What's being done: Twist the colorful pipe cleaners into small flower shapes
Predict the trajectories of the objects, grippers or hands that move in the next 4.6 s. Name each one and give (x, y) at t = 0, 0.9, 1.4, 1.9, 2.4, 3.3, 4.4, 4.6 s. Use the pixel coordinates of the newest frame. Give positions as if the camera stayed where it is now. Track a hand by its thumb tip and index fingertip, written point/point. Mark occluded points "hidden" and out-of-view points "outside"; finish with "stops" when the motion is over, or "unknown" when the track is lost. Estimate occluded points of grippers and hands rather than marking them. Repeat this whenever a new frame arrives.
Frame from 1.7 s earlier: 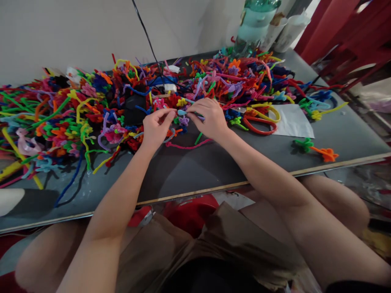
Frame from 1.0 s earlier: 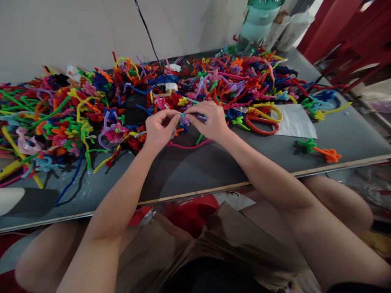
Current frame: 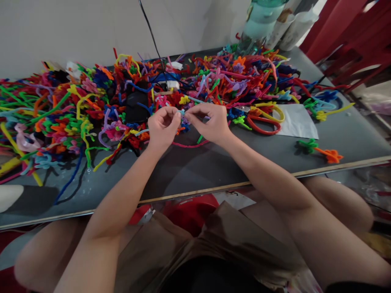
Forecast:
light blue pipe cleaner: (183, 114) (185, 116) (189, 120) (185, 117) (188, 117) (187, 118) (182, 118) (181, 118)
left hand: (182, 110)/(180, 117) (186, 112)/(184, 119) (190, 119)/(188, 119) (182, 120)/(184, 114) (184, 122)/(186, 115) (185, 121)/(184, 120) (182, 113)/(179, 120) (180, 113)/(181, 122)
right hand: (185, 115)/(183, 118) (185, 118)/(186, 124) (190, 121)/(193, 126) (186, 120)/(186, 124) (186, 118)/(189, 122) (189, 120)/(193, 123) (181, 119)/(187, 126) (181, 120)/(186, 125)

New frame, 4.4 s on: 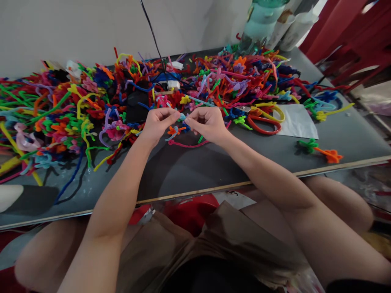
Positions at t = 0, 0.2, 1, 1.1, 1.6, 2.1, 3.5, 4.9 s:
light blue pipe cleaner: (183, 117) (182, 117) (186, 111) (186, 110) (184, 112) (195, 129) (188, 134) (188, 134)
light blue pipe cleaner: (199, 100) (199, 100) (199, 100) (199, 100) (199, 100) (199, 100) (201, 96) (190, 112)
long pink pipe cleaner: (195, 146) (195, 146) (195, 146) (195, 146) (195, 146) (195, 146) (153, 64) (139, 90)
left hand: (183, 112)/(180, 120) (182, 112)/(181, 121) (185, 117)/(184, 114) (185, 115)/(185, 113) (187, 115)/(184, 122) (193, 134)/(190, 136) (149, 91)/(152, 110) (184, 119)/(188, 121)
right hand: (182, 119)/(188, 126) (182, 120)/(187, 125) (183, 117)/(184, 116) (182, 119)/(183, 114) (182, 119)/(181, 105) (203, 109)/(200, 104) (203, 102)/(194, 102) (193, 112)/(190, 114)

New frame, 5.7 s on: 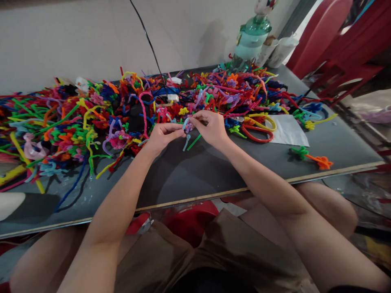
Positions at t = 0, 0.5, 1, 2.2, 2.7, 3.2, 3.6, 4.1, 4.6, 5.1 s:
light blue pipe cleaner: (186, 124) (180, 122) (183, 119) (186, 131) (184, 128) (181, 130) (181, 124) (180, 130) (192, 125) (191, 122)
left hand: (186, 132)/(185, 130) (181, 128)/(182, 125) (181, 131)/(185, 119) (185, 135)/(185, 135) (183, 131)/(183, 133) (179, 132)/(177, 137) (183, 126)/(182, 128) (177, 122)/(176, 128) (187, 129)/(184, 134) (187, 132)/(186, 132)
right hand: (190, 119)/(189, 121) (184, 127)/(181, 132) (183, 124)/(186, 129) (187, 136)/(190, 139) (185, 135)/(188, 137) (183, 138)/(185, 140) (185, 128)/(187, 134) (185, 138)/(177, 123) (185, 129)/(183, 130) (183, 125)/(187, 130)

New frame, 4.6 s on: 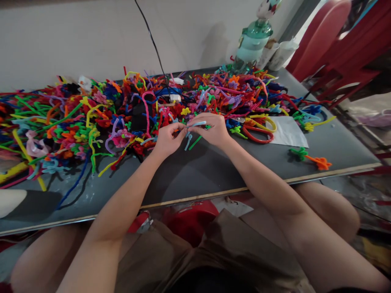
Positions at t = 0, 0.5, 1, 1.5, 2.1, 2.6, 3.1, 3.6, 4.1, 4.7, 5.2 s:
light blue pipe cleaner: (195, 125) (194, 121) (192, 115) (191, 124) (187, 122) (186, 120) (186, 128) (186, 126) (185, 126) (183, 124) (183, 124)
left hand: (190, 128)/(186, 133) (190, 131)/(188, 131) (189, 127)/(186, 131) (194, 130)/(192, 131) (191, 125)/(189, 127) (189, 122)/(186, 125) (185, 124)/(186, 124) (184, 124)/(183, 129) (185, 128)/(182, 129) (181, 122)/(180, 125) (181, 120)/(179, 124)
right hand: (188, 128)/(186, 129) (186, 124)/(190, 130) (192, 118)/(192, 105) (191, 122)/(186, 119) (188, 121)/(185, 122) (187, 122)/(184, 124) (183, 128)/(189, 135) (186, 126)/(186, 130) (187, 128)/(186, 132) (184, 124)/(187, 132) (186, 121)/(184, 125)

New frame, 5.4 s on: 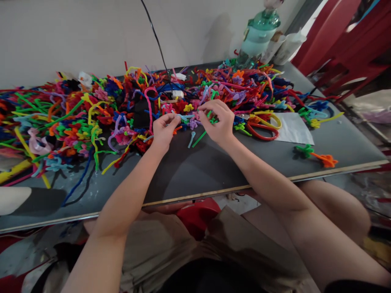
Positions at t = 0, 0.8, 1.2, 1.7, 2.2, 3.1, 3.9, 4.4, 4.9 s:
light blue pipe cleaner: (185, 118) (194, 120) (196, 127) (192, 125) stops
left hand: (183, 115)/(180, 120) (190, 121)/(189, 126) (193, 127)/(191, 129) (189, 127)/(189, 129) (188, 124)/(187, 126) (186, 125)/(187, 121) (186, 125)/(187, 124) (190, 126)/(187, 126) (191, 126)/(188, 126)
right hand: (196, 114)/(193, 113) (192, 119)/(190, 121) (192, 124)/(193, 128) (190, 130)/(192, 129) (191, 124)/(190, 126) (192, 126)/(191, 129) (194, 125)/(194, 132) stops

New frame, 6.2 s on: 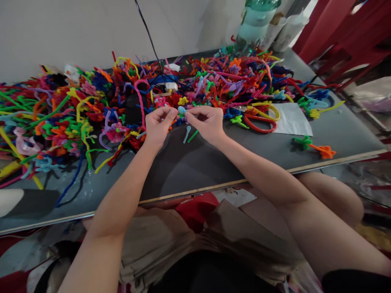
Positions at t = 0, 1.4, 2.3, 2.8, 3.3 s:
light blue pipe cleaner: (187, 134) (183, 128) (184, 117) (184, 114) (184, 113)
light blue pipe cleaner: (182, 111) (178, 117) (180, 112) stops
left hand: (177, 109)/(177, 113) (178, 115)/(178, 120) (181, 111)/(180, 113) (185, 116)/(184, 112) (186, 115)/(183, 113)
right hand: (184, 114)/(183, 117) (186, 128)/(185, 130) (181, 114)/(181, 114) (186, 113)/(184, 115) (184, 112)/(185, 116)

